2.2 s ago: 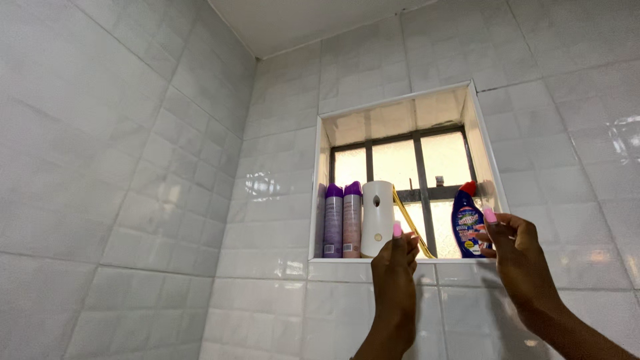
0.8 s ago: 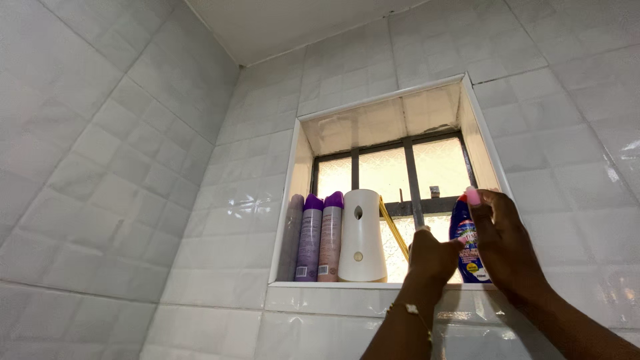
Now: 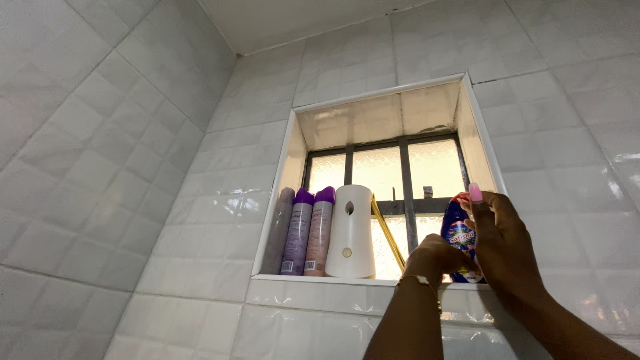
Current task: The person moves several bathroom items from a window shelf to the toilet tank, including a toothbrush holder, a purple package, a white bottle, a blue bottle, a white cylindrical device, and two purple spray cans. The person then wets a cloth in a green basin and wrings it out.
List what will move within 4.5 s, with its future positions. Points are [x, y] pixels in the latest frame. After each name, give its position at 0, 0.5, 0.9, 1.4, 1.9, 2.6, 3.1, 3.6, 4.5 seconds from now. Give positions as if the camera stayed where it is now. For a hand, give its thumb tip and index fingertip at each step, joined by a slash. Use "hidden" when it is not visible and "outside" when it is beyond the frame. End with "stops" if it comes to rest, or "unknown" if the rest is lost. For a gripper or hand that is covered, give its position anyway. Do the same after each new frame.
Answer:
blue toilet cleaner bottle with red cap: [461, 238] [457, 240] [457, 240] [456, 233] [454, 229] [445, 217] [429, 215] [425, 271] outside
left hand: [480, 272]/[458, 259] [474, 266]/[456, 264] [470, 262]/[457, 264] [465, 254]/[446, 256] [467, 249]/[448, 251] [458, 234]/[440, 239] [439, 231]/[422, 241] [428, 296]/[411, 306] outside
right hand: [480, 198]/[471, 202] [473, 200]/[460, 201] [472, 198]/[459, 208] [470, 194]/[457, 205] [467, 189]/[457, 203] [457, 203]/[462, 198] [473, 207]/[491, 201] [473, 178]/[429, 213] [454, 349]/outside

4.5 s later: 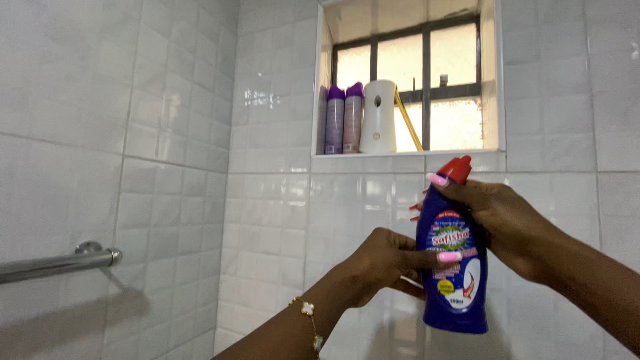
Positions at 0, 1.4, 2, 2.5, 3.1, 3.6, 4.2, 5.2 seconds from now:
blue toilet cleaner bottle with red cap: [453, 248] outside outside outside outside outside outside outside
left hand: [449, 259]/[440, 269] outside outside outside outside outside outside outside
right hand: [438, 178]/[431, 204] outside outside outside outside outside outside outside

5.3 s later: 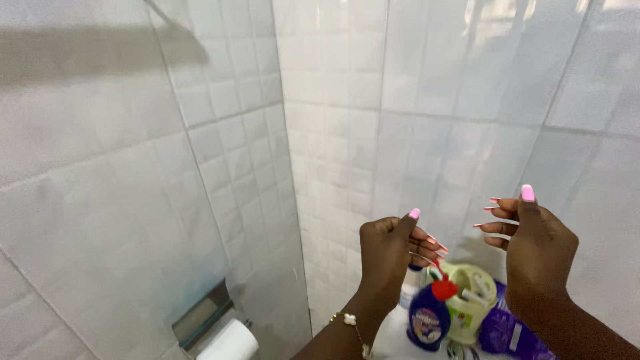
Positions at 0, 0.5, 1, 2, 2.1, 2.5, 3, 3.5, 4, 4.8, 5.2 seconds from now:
left hand: [414, 211]/[424, 239] [456, 45]/[480, 57] outside outside outside outside outside outside outside outside outside
right hand: [525, 191]/[497, 207] outside/[551, 18] outside outside outside outside outside outside outside outside outside

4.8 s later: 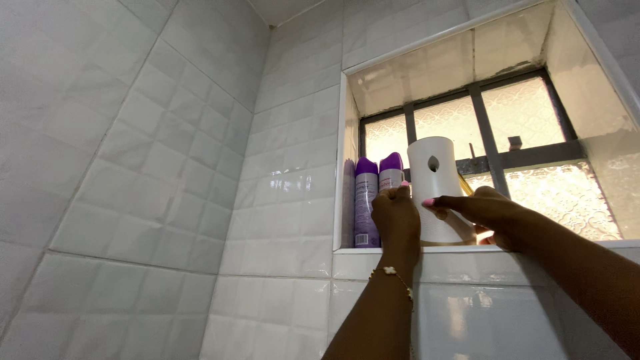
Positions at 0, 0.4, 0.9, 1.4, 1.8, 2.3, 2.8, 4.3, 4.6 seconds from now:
white cylindrical air freshener dispenser: [438, 191] [438, 190] [455, 171] [457, 148] [453, 139] [438, 141] [421, 193] hidden hidden
left hand: [404, 183]/[409, 194] [410, 185]/[415, 196] [420, 167]/[420, 197] [424, 161]/[427, 202] [425, 165]/[413, 216] [460, 166]/[420, 188] [462, 234]/[418, 231] unknown
right hand: [425, 212]/[447, 224] [426, 219]/[448, 225] [436, 179]/[447, 201] [436, 168]/[446, 183] [438, 174]/[454, 186] [422, 197]/[455, 183] [429, 268]/[441, 218] outside unknown

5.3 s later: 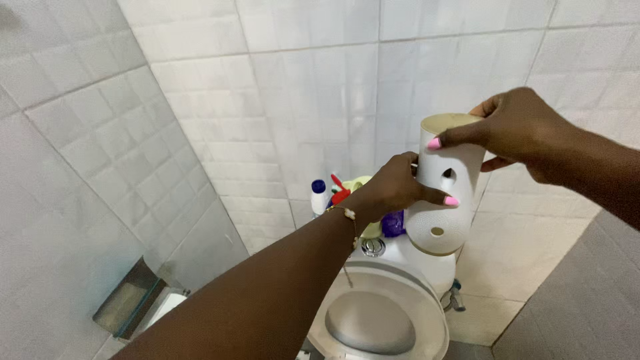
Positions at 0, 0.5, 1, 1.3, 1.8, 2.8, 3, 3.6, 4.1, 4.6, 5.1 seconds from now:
white cylindrical air freshener dispenser: [445, 187] [414, 215] [405, 220] [403, 221] [403, 221] [404, 216] [404, 216] hidden hidden hidden hidden
left hand: [453, 204]/[432, 171] [412, 226]/[412, 204] [403, 224]/[393, 206] [403, 225]/[394, 213] [404, 225]/[395, 208] [394, 175]/[391, 167] [381, 117]/[388, 119] outside outside outside outside
right hand: [437, 144]/[479, 124] [406, 191]/[433, 174] [396, 204]/[426, 181] [394, 206]/[423, 182] [394, 205]/[420, 185] [405, 160]/[424, 147] [428, 78]/[422, 90] outside outside outside outside

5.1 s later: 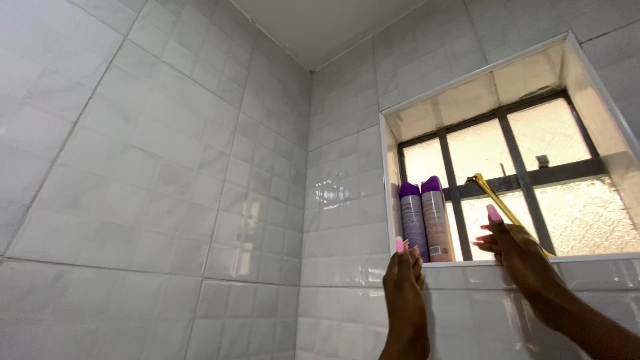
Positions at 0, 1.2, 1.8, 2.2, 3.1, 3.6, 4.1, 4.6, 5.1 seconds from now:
pink spray can with purple cap: [436, 220] [436, 220] [436, 216] [435, 218] [443, 208] [450, 198] [432, 188] [442, 210] [442, 250]
left hand: [399, 245]/[406, 248] [439, 224]/[430, 224] [445, 228]/[440, 234] [448, 233]/[440, 237] [461, 237]/[439, 237] [456, 229]/[437, 215] [440, 225]/[416, 209] [455, 257]/[432, 242] [471, 277]/[440, 264]
right hand: [492, 212]/[484, 235] [448, 202]/[463, 219] [440, 213]/[452, 228] [433, 224]/[445, 239] [438, 227]/[454, 233] [436, 215]/[451, 219] [427, 209]/[435, 209] [453, 218]/[456, 235] [437, 243]/[459, 247]

